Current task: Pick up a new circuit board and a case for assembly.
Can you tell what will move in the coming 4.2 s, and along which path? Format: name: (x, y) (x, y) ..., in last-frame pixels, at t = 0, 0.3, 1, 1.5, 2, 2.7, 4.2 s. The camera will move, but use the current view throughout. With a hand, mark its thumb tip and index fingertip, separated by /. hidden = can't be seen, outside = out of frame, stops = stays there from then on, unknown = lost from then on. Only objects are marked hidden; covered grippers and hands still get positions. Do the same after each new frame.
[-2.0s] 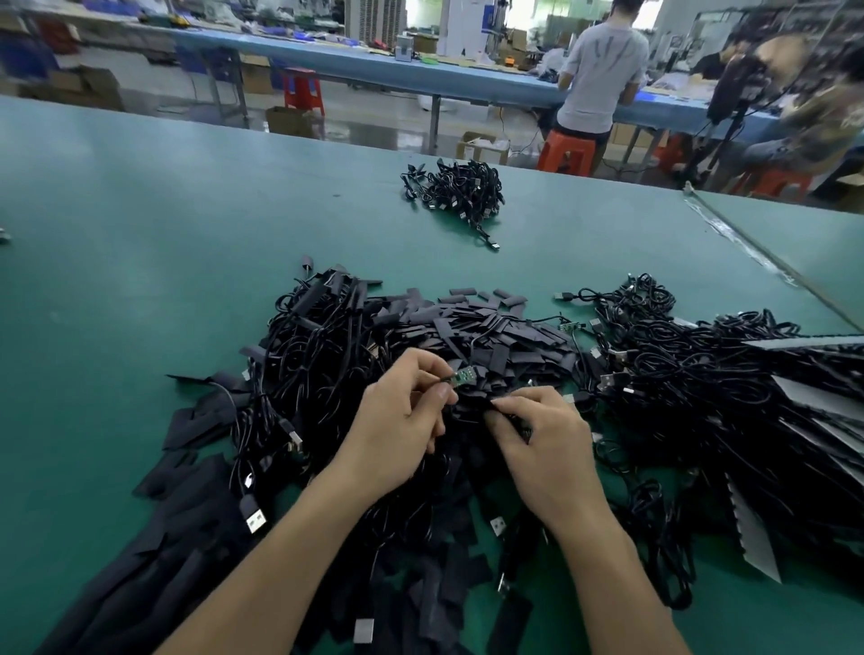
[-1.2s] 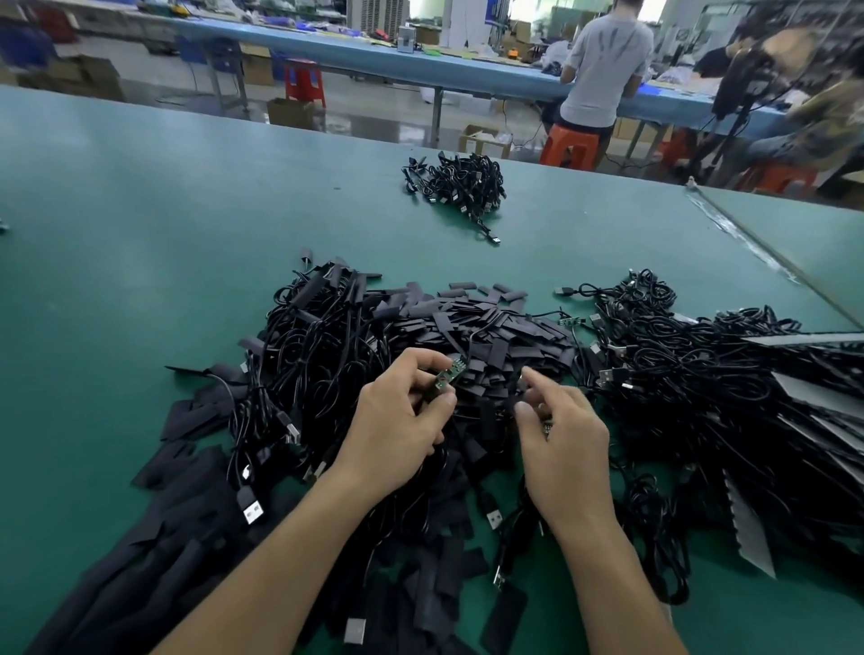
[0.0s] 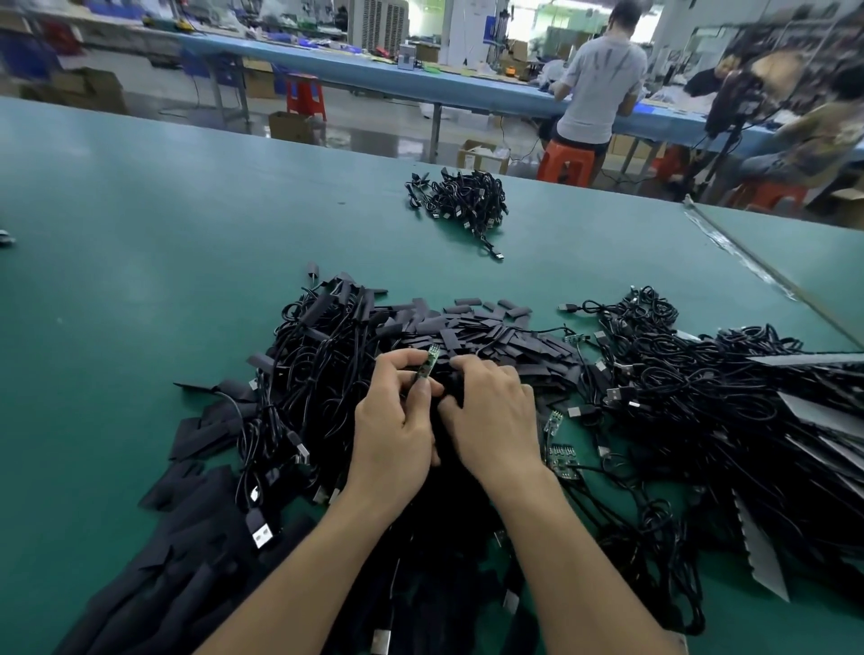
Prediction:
small green circuit board with black USB cable: (429, 362) (429, 363) (454, 383) (448, 377) (456, 385) (462, 392) (462, 390)
black sleeve case: hidden (494, 369) (493, 420) (502, 406) (492, 419) (495, 432) (495, 429)
left hand: (420, 379)/(432, 364) (422, 378)/(434, 365) (469, 409)/(461, 373) (461, 402)/(452, 369) (478, 416)/(463, 377) (473, 418)/(466, 386) (476, 417)/(463, 387)
right hand: (445, 388)/(450, 358) (484, 374)/(493, 342) (482, 424)/(496, 430) (506, 418)/(505, 396) (489, 428)/(487, 407) (474, 440)/(478, 410) (475, 438)/(480, 403)

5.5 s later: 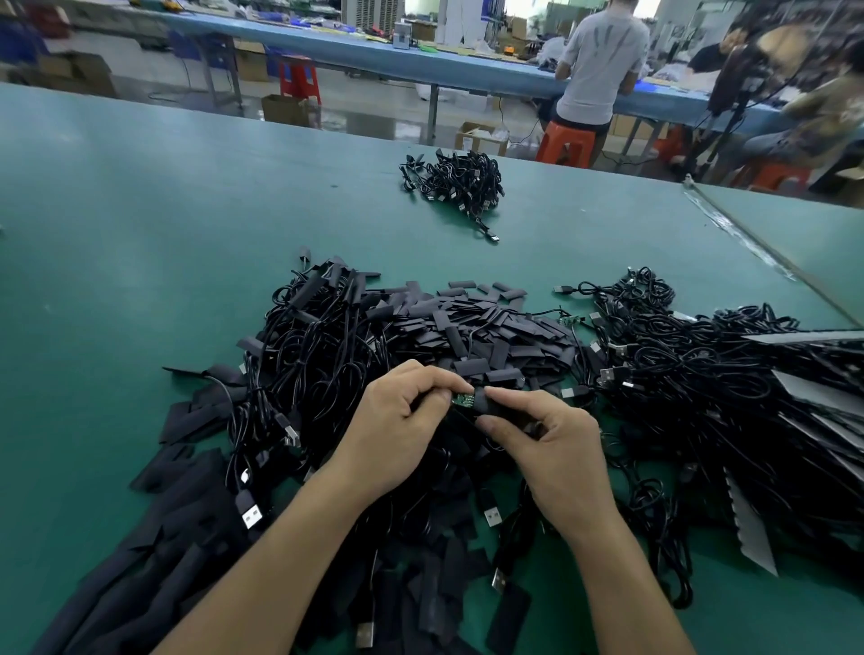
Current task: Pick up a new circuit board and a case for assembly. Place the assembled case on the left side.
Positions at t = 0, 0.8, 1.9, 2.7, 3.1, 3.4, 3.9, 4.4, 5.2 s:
black sleeve case: (499, 408) (490, 415) (485, 420) (471, 389) (479, 380) (360, 252) hidden hidden hidden
strip of green circuit boards with black cables: hidden hidden hidden hidden hidden hidden (549, 435) (594, 399) (557, 392)
left hand: (444, 387)/(473, 389) (456, 400)/(465, 391) (452, 408)/(455, 388) (450, 391)/(446, 370) (449, 380)/(443, 366) (341, 265)/(335, 260) (439, 323)/(448, 309) (520, 445)/(542, 407) (542, 398)/(529, 405)
right hand: (476, 422)/(482, 388) (470, 428)/(475, 397) (465, 424)/(465, 400) (464, 409)/(486, 369) (511, 383)/(500, 378) (543, 424)/(555, 407) (529, 424)/(557, 412) (580, 392)/(596, 398) (544, 387)/(514, 388)

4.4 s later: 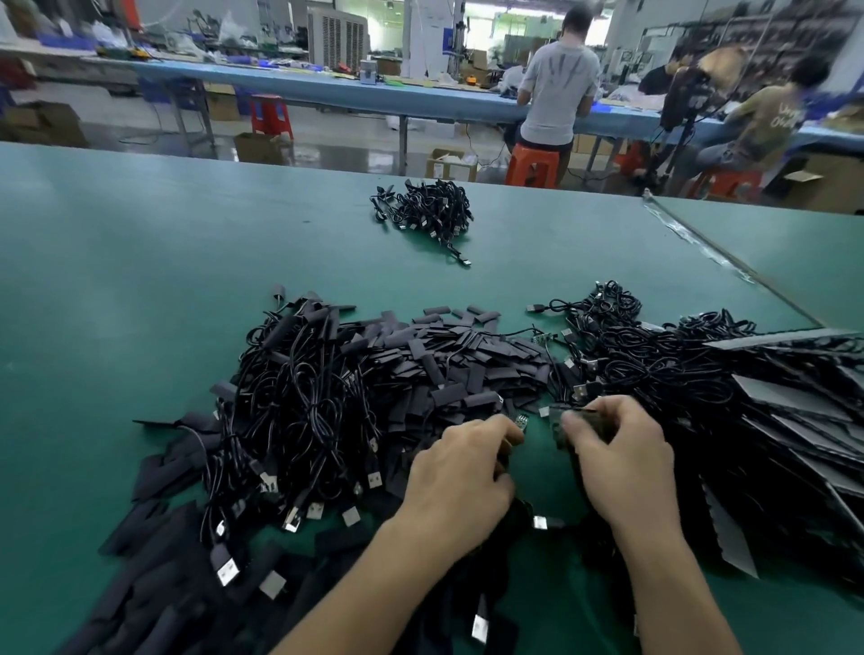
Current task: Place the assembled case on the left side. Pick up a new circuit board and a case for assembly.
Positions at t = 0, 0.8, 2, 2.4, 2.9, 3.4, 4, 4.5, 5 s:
small green circuit board with black USB cable: hidden (507, 411) hidden (433, 380) (427, 392) (440, 399) (452, 420) hidden hidden
black sleeve case: hidden hidden hidden hidden hidden (535, 389) (495, 428) (480, 436) (478, 447)
strip of green circuit boards with black cables: (572, 417) (534, 415) (589, 435) (590, 436) (590, 436) hidden hidden hidden hidden
left hand: (506, 469)/(524, 429) (520, 423)/(509, 431) (325, 326)/(349, 325) (415, 373)/(437, 353) (413, 386)/(439, 385) (411, 410)/(426, 377) (438, 426)/(446, 413) (464, 440)/(469, 440) (446, 425)/(457, 438)
right hand: (560, 411)/(575, 416) (522, 411)/(494, 414) (567, 434)/(588, 399) (525, 405)/(535, 366) (528, 395)/(534, 377) (526, 390)/(533, 371) (487, 429)/(477, 417) (460, 437)/(464, 421) (455, 461)/(452, 431)

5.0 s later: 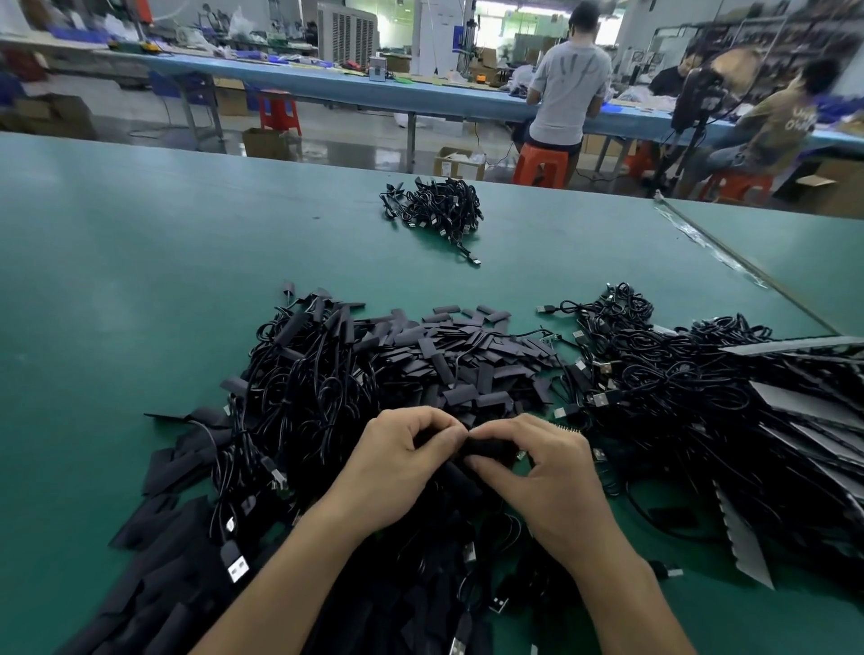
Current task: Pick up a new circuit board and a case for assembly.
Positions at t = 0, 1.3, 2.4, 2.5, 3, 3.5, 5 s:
small green circuit board with black USB cable: hidden (470, 431) (470, 450) (469, 450) (468, 447) (466, 445) hidden
black sleeve case: (490, 450) (506, 439) (504, 452) (493, 458) (494, 450) (495, 446) (473, 422)
left hand: (459, 426)/(469, 440) (447, 426)/(462, 422) (453, 442)/(467, 442) (456, 443)/(468, 443) (459, 441)/(461, 455) (455, 437)/(461, 456) (445, 427)/(454, 447)
right hand: (467, 463)/(464, 433) (489, 458)/(490, 422) (479, 473)/(483, 437) (470, 479)/(471, 443) (474, 462)/(477, 437) (475, 462)/(480, 432) (468, 452)/(486, 405)

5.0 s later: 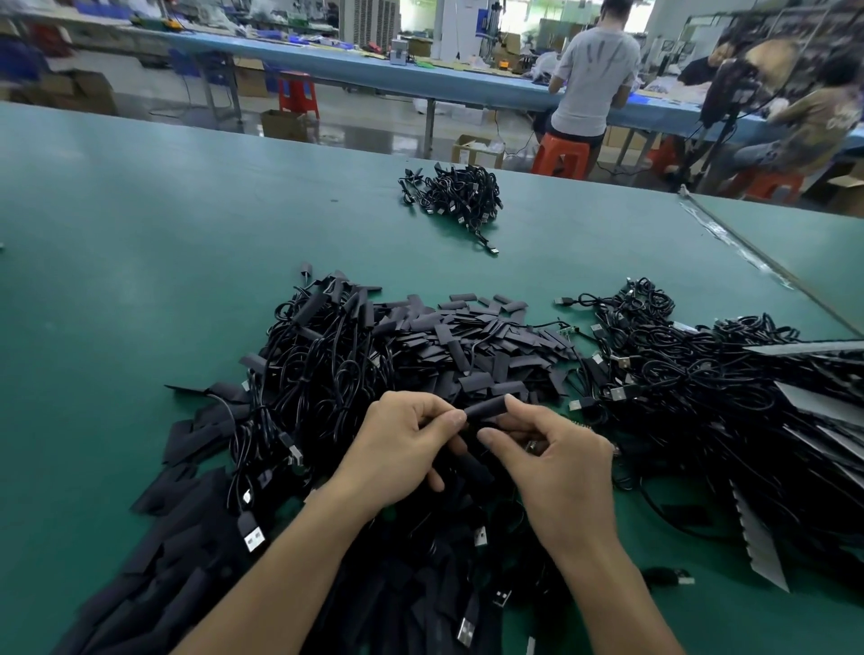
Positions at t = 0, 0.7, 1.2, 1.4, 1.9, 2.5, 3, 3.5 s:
black sleeve case: (486, 408) (486, 415) (494, 419) (497, 432) (499, 436) (486, 407) (485, 409) (354, 255)
left hand: (457, 411)/(466, 431) (461, 424)/(471, 429) (459, 419)/(473, 435) (461, 423)/(475, 439) (465, 429)/(476, 448) (456, 417)/(467, 434) (457, 413)/(465, 427) (341, 265)/(341, 273)
right hand: (479, 437)/(499, 392) (491, 422)/(502, 395) (473, 443)/(483, 398) (474, 445)/(476, 418) (476, 446)/(475, 425) (488, 424)/(503, 390) (506, 403)/(504, 399) (516, 406)/(508, 436)

